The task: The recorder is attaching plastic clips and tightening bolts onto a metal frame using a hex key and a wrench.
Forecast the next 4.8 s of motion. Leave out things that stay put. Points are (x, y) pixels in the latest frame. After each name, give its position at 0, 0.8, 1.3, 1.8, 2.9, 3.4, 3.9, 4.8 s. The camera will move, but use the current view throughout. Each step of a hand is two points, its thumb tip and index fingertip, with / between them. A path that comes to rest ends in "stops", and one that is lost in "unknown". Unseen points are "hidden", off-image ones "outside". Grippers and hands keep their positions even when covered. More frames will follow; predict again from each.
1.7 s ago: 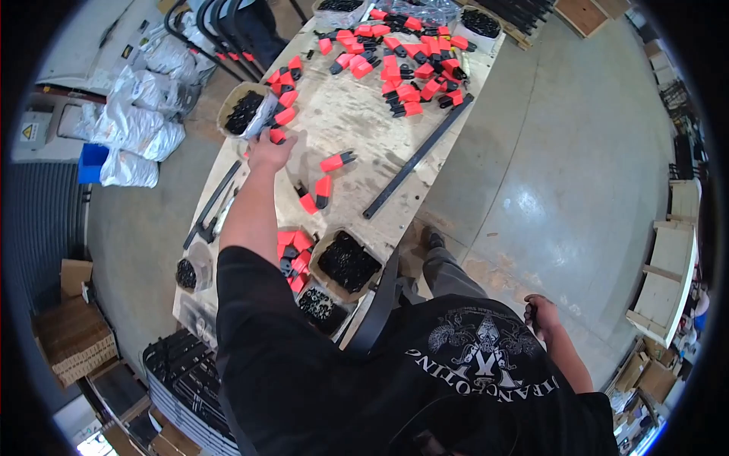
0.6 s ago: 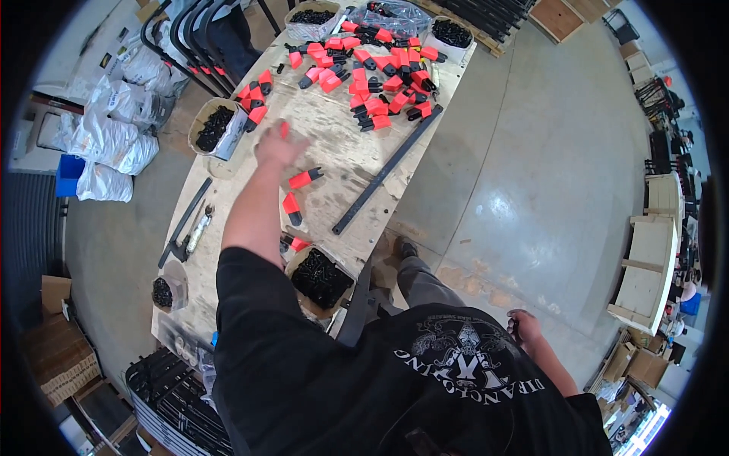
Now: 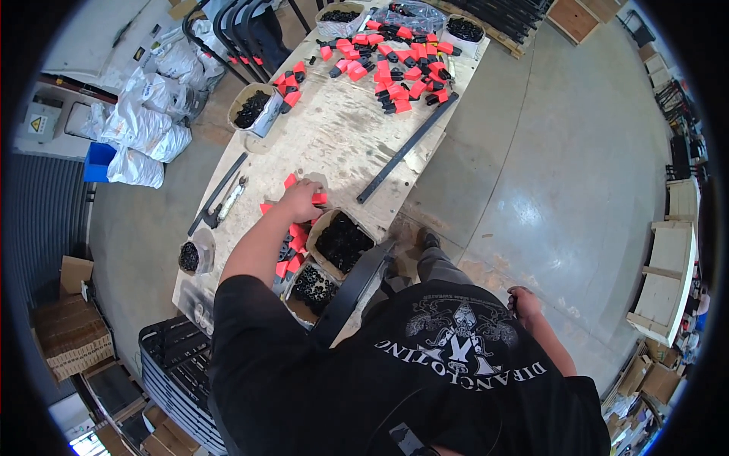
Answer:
red and black plastic clip: (319, 198) (320, 197) (256, 220) (414, 330) (398, 267) (395, 262) (391, 257) (389, 259)
red and black plastic clip: hidden hidden (249, 230) (400, 350) (395, 280) (392, 275) (387, 271) (399, 293)
handful of black bolts and nuts: (513, 302) (511, 323) (502, 280) (468, 244) (427, 247) (408, 242) (407, 241) (406, 249)
left hand: (320, 208)/(317, 185) (319, 212)/(315, 190) (263, 230)/(266, 211) (417, 353)/(404, 323) (409, 267)/(399, 261) (406, 263)/(395, 258) (399, 261)/(386, 255) (385, 268)/(387, 274)
right hand: (513, 293)/(509, 292) (513, 317)/(509, 315) (500, 267)/(495, 267) (458, 235)/(450, 238) (410, 242)/(406, 245) (392, 237)/(390, 241) (389, 236)/(393, 241) (383, 239)/(397, 254)

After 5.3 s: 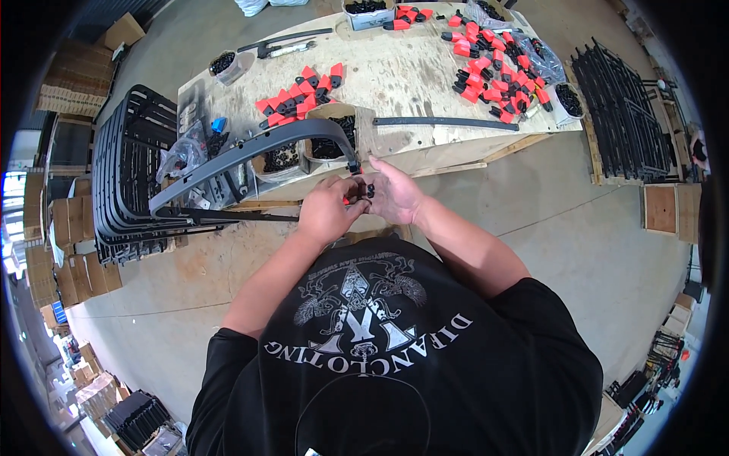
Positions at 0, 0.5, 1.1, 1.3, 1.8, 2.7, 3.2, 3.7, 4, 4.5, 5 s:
red and black plastic clip: (346, 201) (339, 196) (341, 195) (342, 192) (339, 193) (334, 190) (341, 186) (324, 206) (300, 228) (193, 257) (189, 255)
handful of black bolts and nuts: (368, 190) (365, 195) hidden hidden hidden hidden hidden (372, 191) (322, 223) (260, 234) (215, 242)
left hand: (363, 207)/(355, 193) (358, 191)/(352, 183) (343, 164)/(346, 175) (342, 162)/(347, 175) (343, 159)/(346, 175) (335, 154)/(343, 164) (345, 166)/(345, 172) (345, 205)/(339, 196) (318, 233)/(316, 213) (176, 235)/(185, 241) (171, 240)/(180, 248)
right hand: (374, 157)/(345, 184) (359, 168)/(345, 185) (358, 169)/(367, 166) (357, 168)/(368, 166) (357, 168)/(367, 165) (359, 168)/(367, 165) (358, 168)/(365, 165) (380, 160)/(361, 181) (325, 189)/(305, 210) (215, 249)/(221, 254) (192, 249)/(196, 254)

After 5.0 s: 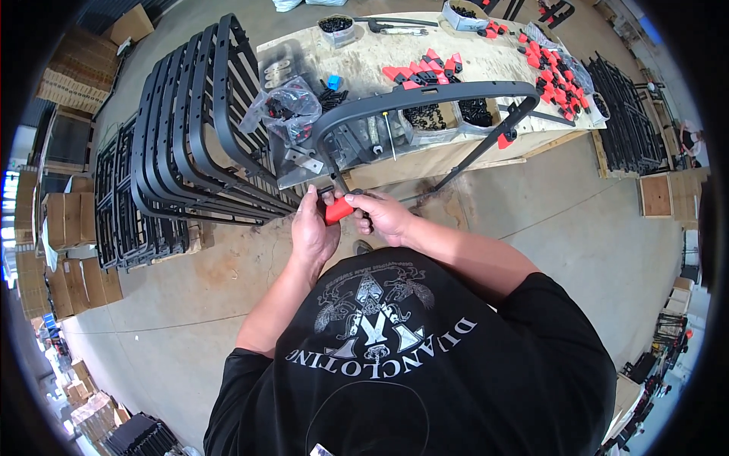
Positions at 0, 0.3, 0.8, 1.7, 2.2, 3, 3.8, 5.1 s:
red and black plastic clip: (339, 209) (370, 211) (360, 224) (349, 195) (342, 192) (336, 183) (335, 187) (344, 176)
handful of black bolts and nuts: (381, 193) (338, 201) (314, 194) (326, 202) (321, 199) (313, 189) hidden hidden
left hand: (309, 188)/(326, 198) (321, 195)/(336, 207) (305, 194)/(313, 199) (321, 192)/(324, 192) (318, 184)/(321, 187) (316, 174)/(319, 182) (324, 188)/(319, 183) (344, 197)/(347, 187)
right hand: (348, 200)/(348, 209) (361, 186)/(358, 195) (356, 218)/(349, 226) (343, 211)/(350, 198) (335, 206)/(346, 190) (332, 194)/(343, 180) (329, 203)/(343, 197) (352, 187)/(349, 194)

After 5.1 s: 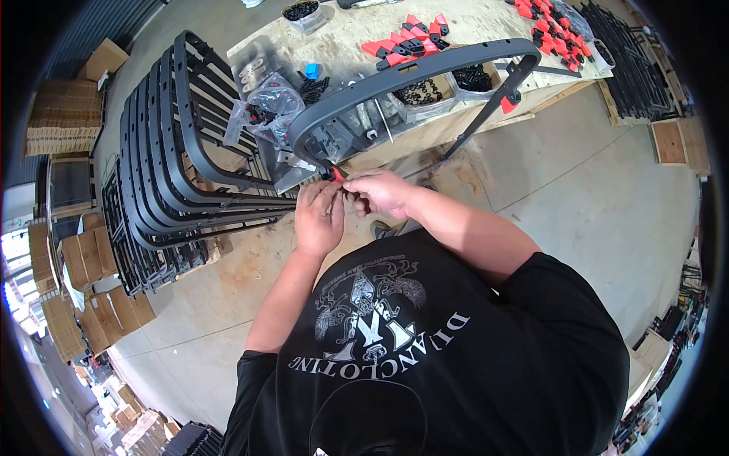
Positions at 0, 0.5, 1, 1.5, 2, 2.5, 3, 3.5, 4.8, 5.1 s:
yellow T-handle hex key: (382, 116) (382, 116) (382, 116) (382, 116) (382, 116) (382, 116) (382, 116) (382, 116) hidden (367, 175)
metal ratchet wrench: (366, 122) (366, 122) (366, 122) (366, 122) (366, 122) (366, 122) (366, 122) (366, 122) (373, 130) (379, 173)
left hand: (340, 198)/(340, 187) (335, 199)/(335, 188) (325, 181)/(320, 186) (322, 177)/(320, 184) (324, 177)/(322, 186) (325, 178)/(323, 187) (325, 177)/(320, 189) (324, 176)/(320, 186) (324, 180)/(319, 184) (351, 179)/(342, 182)
right hand: (347, 184)/(345, 191) (342, 189)/(342, 194) (337, 172)/(334, 169) (337, 172)/(333, 168) (333, 161)/(340, 176) (336, 158)/(342, 175) (331, 166)/(337, 172) (329, 159)/(332, 165) (373, 140)/(379, 124) (398, 189)/(398, 166)

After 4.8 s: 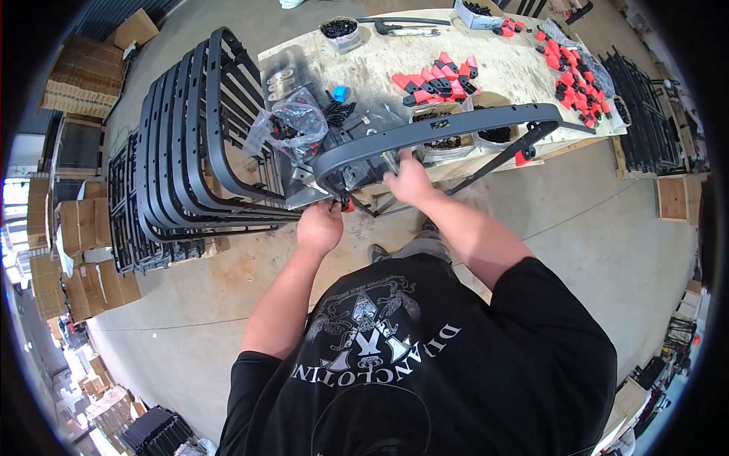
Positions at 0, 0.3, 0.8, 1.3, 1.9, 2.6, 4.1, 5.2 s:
yellow T-handle hex key: hidden (380, 210) (311, 224) (314, 210) (319, 208) (321, 205) (317, 210) (316, 211)
metal ratchet wrench: (392, 163) (392, 209) (391, 211) (392, 211) (418, 217) (412, 216) (358, 208) (360, 227)
left hand: (338, 205)/(332, 208) (366, 212)/(356, 212) (305, 231)/(299, 219) (317, 205)/(310, 200) (320, 203)/(316, 200) (325, 198)/(324, 197) (330, 197)/(332, 201) (329, 199)/(330, 201)
right hand: (390, 174)/(399, 159) (407, 227)/(411, 205) (393, 227)/(392, 220) (392, 225)/(391, 223) (416, 230)/(416, 228) (408, 228)/(406, 225) (355, 226)/(361, 220) (346, 221)/(347, 225)

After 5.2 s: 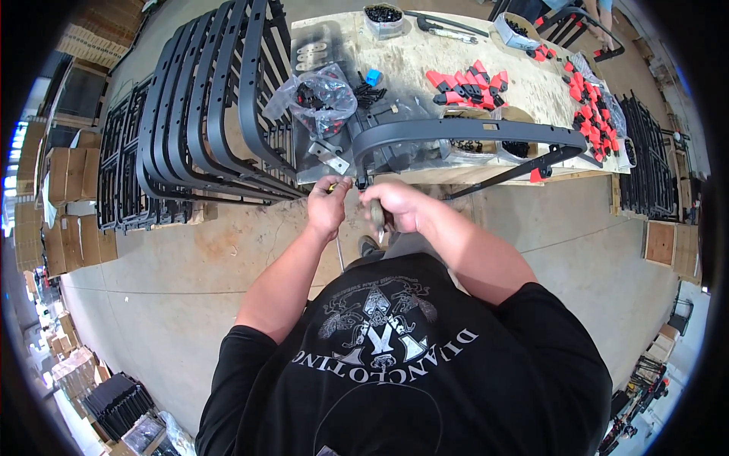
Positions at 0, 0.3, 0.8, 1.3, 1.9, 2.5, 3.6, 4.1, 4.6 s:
red and black plastic clip: (362, 186) (362, 186) (362, 186) (362, 186) (362, 186) (362, 186) (365, 202) stops
metal ratchet wrench: (376, 213) (373, 217) (378, 189) (372, 199) (376, 206) (376, 209) (377, 194) (377, 195) (408, 189)
left hand: (348, 180)/(348, 182) (347, 179)/(346, 183) (347, 178)/(347, 183) (345, 176)/(344, 181) (345, 175)/(342, 182) (351, 181)/(339, 179) (348, 195)/(336, 188) (351, 224)/(344, 219) (348, 185)/(344, 192)
right hand: (364, 204)/(362, 210) (363, 206)/(363, 214) (369, 205)/(377, 201) (367, 209)/(373, 207) (360, 221)/(364, 213) (357, 215)/(363, 220) (363, 229)/(380, 207) (362, 230)/(380, 207) (388, 207)/(396, 201)

